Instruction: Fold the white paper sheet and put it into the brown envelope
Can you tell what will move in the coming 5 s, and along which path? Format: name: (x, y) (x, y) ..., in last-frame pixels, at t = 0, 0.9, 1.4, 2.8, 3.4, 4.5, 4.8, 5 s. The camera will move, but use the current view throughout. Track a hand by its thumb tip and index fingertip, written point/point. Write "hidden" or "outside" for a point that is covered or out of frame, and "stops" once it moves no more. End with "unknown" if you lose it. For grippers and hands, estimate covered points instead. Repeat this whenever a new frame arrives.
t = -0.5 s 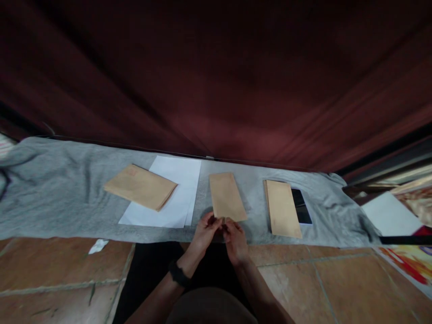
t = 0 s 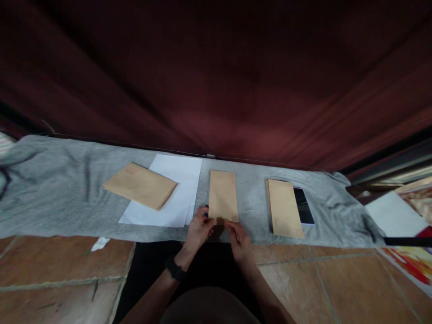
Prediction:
left hand: (218, 219)/(211, 212) (227, 186)/(229, 176) (230, 205)/(236, 195) (221, 247)/(225, 224) (226, 245)/(226, 225) stops
right hand: (228, 229)/(222, 223) (222, 236)/(219, 219) (225, 235)/(220, 221) (229, 239)/(227, 222) (227, 228)/(222, 215) (218, 193)/(215, 182) (219, 203)/(212, 193) (219, 211)/(212, 201)

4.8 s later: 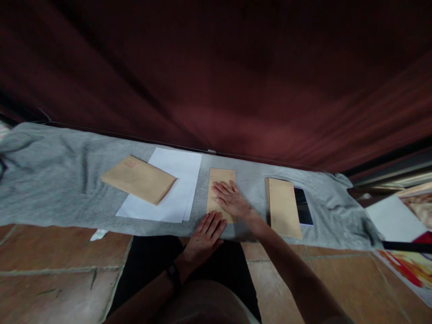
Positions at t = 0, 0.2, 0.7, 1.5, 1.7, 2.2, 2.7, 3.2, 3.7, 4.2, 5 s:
brown envelope: (221, 195) (221, 195) (221, 195) (221, 195) (221, 195) (221, 195) (223, 194) (220, 186) (226, 196) stops
left hand: (222, 240)/(226, 222) (221, 240)/(226, 222) (215, 231)/(220, 223) (231, 186)/(234, 177) (231, 192)/(235, 182) (227, 226)/(234, 213) (222, 229)/(228, 218) (220, 200)/(221, 199) (222, 224)/(222, 233) (226, 242)/(230, 223) (223, 244)/(225, 228)
right hand: (218, 200)/(212, 190) (218, 208)/(211, 197) (219, 237)/(215, 216) (221, 245)/(215, 223) (222, 244)/(216, 225) (231, 236)/(223, 229) (236, 216)/(237, 206) (244, 209)/(238, 201) (228, 221)/(221, 209) (228, 190)/(227, 178) (216, 220)/(209, 208)

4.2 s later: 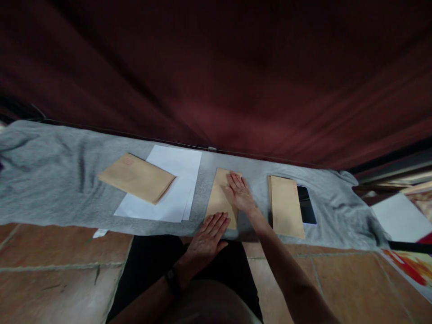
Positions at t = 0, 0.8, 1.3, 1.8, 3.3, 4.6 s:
left hand: (226, 242)/(231, 222) (223, 243)/(225, 227) (222, 243)/(225, 225) (215, 240)/(216, 219) (221, 206)/(219, 188) (213, 219)/(213, 201)
right hand: (229, 189)/(228, 176) (217, 219)/(210, 207) (220, 239)/(222, 218) (225, 241)/(228, 221) (224, 241)/(225, 223) (223, 235)/(222, 217)

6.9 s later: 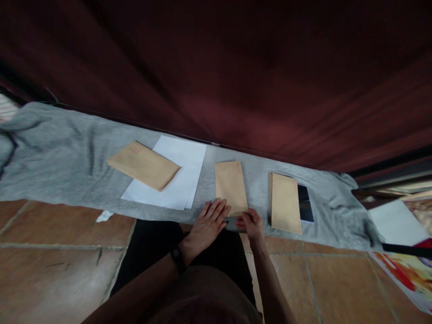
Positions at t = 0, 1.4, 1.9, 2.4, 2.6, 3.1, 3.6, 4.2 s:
brown envelope: (231, 187) (243, 184) (290, 199) (286, 200) stops
left hand: (224, 222)/(231, 208) (227, 205)/(227, 187) (227, 206)/(226, 189) (231, 209)/(232, 193) (245, 217)/(249, 202) (269, 236)/(278, 219) (268, 239)/(276, 223) (229, 222)/(235, 206)
right hand: (243, 210)/(243, 211) (262, 209)/(260, 210) (307, 226)/(303, 226) (303, 228)/(299, 227) (302, 228)/(299, 226) (303, 228)/(295, 223) (300, 228)/(296, 224) (308, 232)/(306, 228)

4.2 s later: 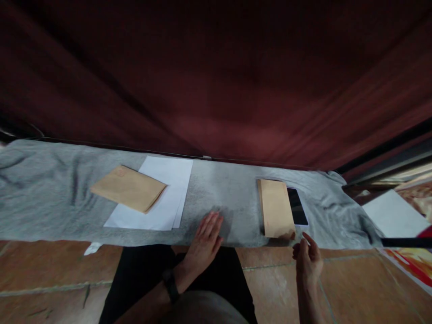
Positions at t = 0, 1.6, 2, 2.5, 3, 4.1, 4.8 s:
white paper sheet: (169, 195) (169, 195) (167, 194) (172, 198) (212, 203) (218, 201) (218, 201)
left hand: (220, 238)/(224, 219) (169, 233)/(166, 217) (160, 230)/(165, 219) (192, 229)/(199, 221) (207, 236)/(213, 230) (215, 218)/(216, 203) (203, 239)/(212, 224)

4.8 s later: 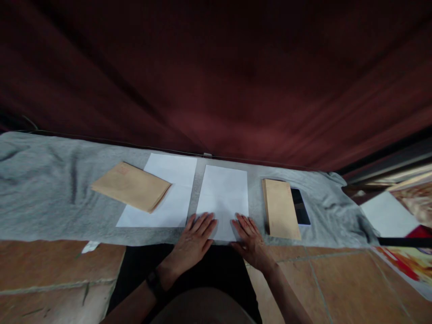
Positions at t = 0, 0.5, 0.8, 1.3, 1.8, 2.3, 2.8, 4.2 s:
white paper sheet: (223, 201) (220, 206) (219, 208) (221, 206) (222, 204) (221, 203) (221, 201) (239, 190)
left hand: (209, 238)/(218, 223) (206, 241)/(213, 238) (186, 242)/(204, 233) (195, 232)/(200, 230) (197, 217)/(196, 220) (196, 211)/(195, 218) (196, 212)/(194, 219) (195, 203)/(191, 205)
right hand: (233, 243)/(232, 222) (243, 240)/(235, 232) (242, 239)/(237, 230) (244, 233)/(239, 231) (244, 221)/(242, 223) (244, 217)/(244, 225) (244, 214)/(245, 222) (280, 194)/(275, 201)

